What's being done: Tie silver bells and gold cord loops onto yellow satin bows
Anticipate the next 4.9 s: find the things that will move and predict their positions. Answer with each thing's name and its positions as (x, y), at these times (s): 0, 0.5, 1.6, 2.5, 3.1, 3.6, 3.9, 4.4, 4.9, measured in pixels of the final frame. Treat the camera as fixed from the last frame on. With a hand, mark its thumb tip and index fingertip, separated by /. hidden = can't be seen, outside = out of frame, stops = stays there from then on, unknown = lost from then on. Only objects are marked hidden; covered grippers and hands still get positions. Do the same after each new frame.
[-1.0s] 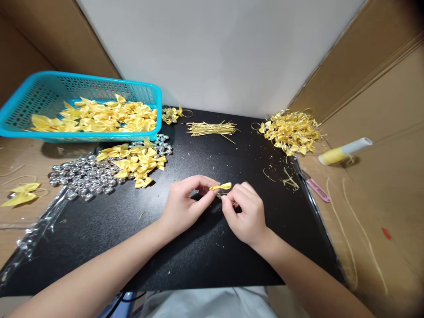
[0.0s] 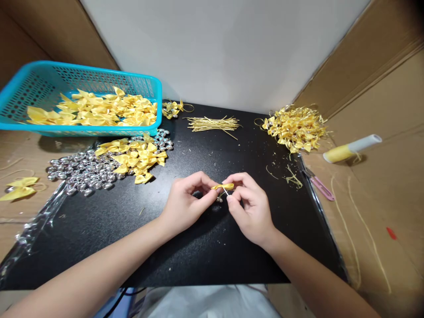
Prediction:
left hand: (220, 191)/(217, 193) (217, 190)/(218, 193) (218, 193)/(218, 198) (218, 194)/(217, 197) (218, 194)/(220, 198) (221, 196)/(223, 201) (218, 192)/(220, 198) (220, 196)/(224, 201) (218, 196)/(224, 200)
right hand: (230, 197)/(235, 213) (230, 198)/(235, 213) (228, 198)/(227, 213) (230, 198)/(231, 213) (228, 198)/(232, 213) (227, 195)/(229, 209) (227, 193)/(227, 207) (228, 193)/(227, 207) (226, 201)/(228, 214)

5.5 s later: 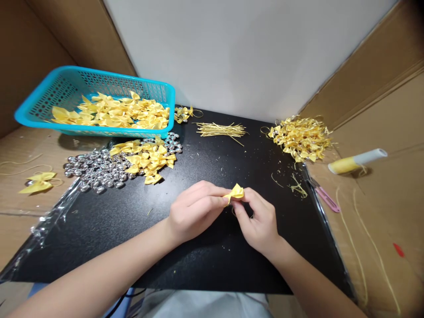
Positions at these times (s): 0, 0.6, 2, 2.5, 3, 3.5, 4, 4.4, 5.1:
gold cord with needle: hidden (230, 208) (230, 228) (235, 227) (235, 227) (235, 227) (234, 227) (234, 228) (231, 222)
left hand: (226, 202)/(233, 207) (226, 199)/(226, 200) (228, 202)/(227, 206) (230, 202)/(229, 208) (229, 202)/(229, 210) (230, 202)/(229, 211) (230, 203)/(229, 211) (230, 206)/(228, 214) (227, 197)/(227, 206)
right hand: (237, 201)/(230, 205) (237, 201)/(236, 207) (232, 209)/(238, 224) (238, 205)/(249, 223) (238, 204)/(251, 223) (239, 204)/(252, 223) (237, 204)/(250, 222) (236, 205)/(248, 221) (239, 199)/(231, 206)

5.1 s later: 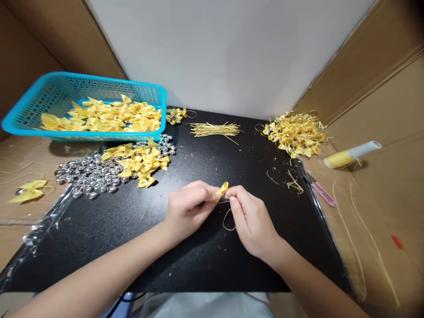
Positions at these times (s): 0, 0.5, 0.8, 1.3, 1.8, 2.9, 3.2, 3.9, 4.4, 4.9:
right hand: (232, 198)/(224, 206) (233, 199)/(224, 204) (230, 200)/(223, 204) (225, 199)/(222, 206) (229, 199)/(224, 207) (234, 200)/(226, 205) (234, 200)/(226, 206) (233, 202)/(225, 206) (230, 202)/(223, 204) (226, 203)/(222, 217)

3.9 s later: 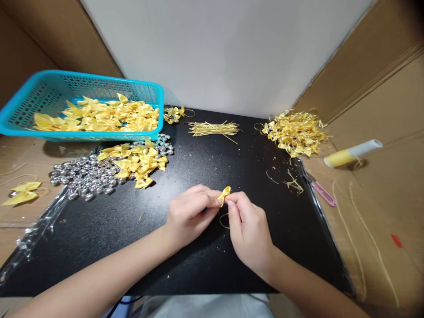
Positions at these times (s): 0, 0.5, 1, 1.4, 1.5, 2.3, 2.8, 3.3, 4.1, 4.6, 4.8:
yellow satin bow with silver bell: (224, 195) (223, 195) (224, 195) (226, 199) (222, 204) (223, 190) (223, 195) (233, 215) (230, 196) (230, 209) (234, 214)
gold cord with needle: (221, 221) (220, 221) (221, 222) (228, 229) (228, 229) (238, 171) (252, 124) (261, 132) (255, 137) (259, 136) (257, 147)
left hand: (222, 203)/(223, 209) (220, 202)/(222, 208) (218, 200)/(219, 206) (221, 204)/(222, 213) (222, 205)/(224, 213) (223, 193)/(217, 193) (225, 201)/(210, 194) (236, 223)/(222, 211) (228, 196)/(233, 177) (230, 210)/(238, 204) (235, 217)/(244, 211)
right hand: (232, 203)/(223, 207) (229, 203)/(221, 205) (225, 204)/(221, 218) (230, 195)/(226, 189) (226, 197)/(225, 201) (262, 102)/(266, 118) outside outside/(323, 1) (306, 45)/(305, 43) (316, 42)/(313, 39) (305, 68)/(306, 64)

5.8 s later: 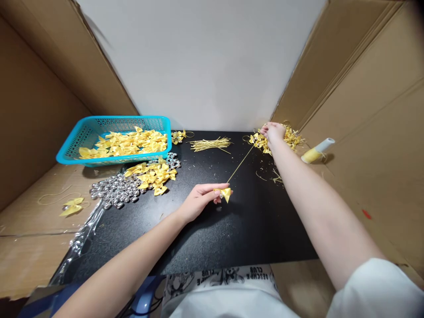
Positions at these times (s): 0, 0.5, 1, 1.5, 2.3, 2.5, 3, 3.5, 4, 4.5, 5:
yellow satin bow with silver bell: (225, 193) (227, 206) (231, 212) (231, 210) (231, 212) (232, 213) (231, 213) (233, 214) (233, 214) (232, 210) (236, 224)
gold cord with needle: (241, 163) (244, 168) (246, 170) (245, 170) (244, 173) (245, 173) (245, 173) (246, 173) (246, 172) (247, 170) (247, 177)
left hand: (222, 192)/(228, 186) (230, 214)/(235, 201) (232, 214)/(239, 208) (233, 208)/(236, 206) (233, 219)/(236, 211) (232, 221)/(237, 212) (233, 221)/(237, 212) (233, 219)/(239, 212) (233, 219)/(238, 208) (233, 214)/(237, 205) (235, 227)/(243, 224)

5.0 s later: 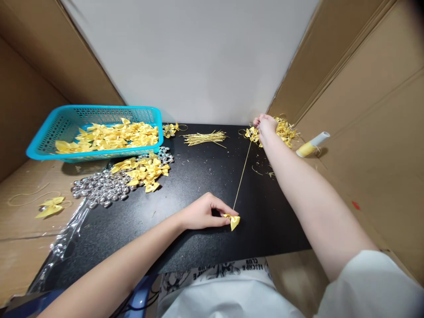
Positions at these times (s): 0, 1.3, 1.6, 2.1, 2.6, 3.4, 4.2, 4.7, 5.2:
yellow satin bow with silver bell: (233, 220) (229, 201) (226, 196) (225, 192) (226, 191) (225, 192) (227, 210) (224, 205) (226, 207)
gold cord with needle: (243, 171) (239, 161) (239, 160) (239, 161) (238, 161) (239, 160) (234, 167) stops
left hand: (231, 223)/(239, 219) (228, 195)/(229, 186) (227, 191)/(224, 183) (227, 192)/(224, 184) (225, 194)/(225, 187) (225, 189)/(222, 183) (232, 200)/(227, 202) (232, 207)/(227, 201) (231, 208)/(228, 205)
right hand: (258, 113)/(259, 114) (234, 191)/(235, 196) (227, 199)/(230, 200) (228, 198)/(226, 198) (229, 196)/(231, 202) (236, 180)/(230, 196) (225, 201)/(235, 206) (230, 197)/(239, 204) (229, 196)/(239, 202)

